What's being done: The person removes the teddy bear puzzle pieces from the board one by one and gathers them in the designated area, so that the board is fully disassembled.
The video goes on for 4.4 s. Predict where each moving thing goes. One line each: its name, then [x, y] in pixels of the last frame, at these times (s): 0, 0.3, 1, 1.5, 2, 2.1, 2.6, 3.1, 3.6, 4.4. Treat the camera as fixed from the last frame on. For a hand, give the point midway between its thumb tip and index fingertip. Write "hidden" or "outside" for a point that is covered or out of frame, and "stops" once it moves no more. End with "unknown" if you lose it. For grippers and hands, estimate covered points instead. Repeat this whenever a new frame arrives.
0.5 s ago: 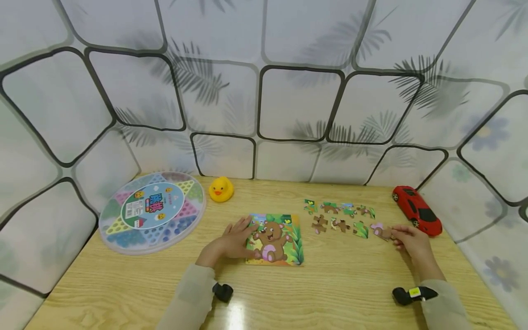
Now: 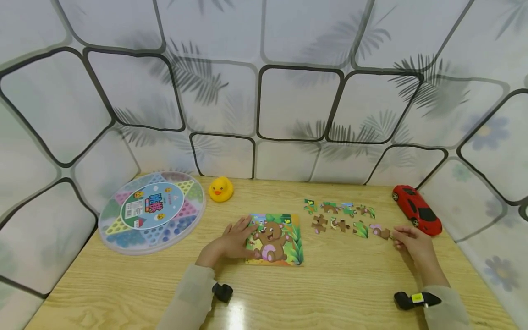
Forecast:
corner puzzle piece with bear foot: [256, 255] [256, 255] [256, 255] [256, 255] [256, 255] [256, 255] [256, 255] [259, 253] [262, 253] [294, 240]
right hand: [392, 229] [385, 230] [347, 236] [308, 244] [275, 251] [271, 250] [265, 247] [265, 247] [265, 245] [302, 236]

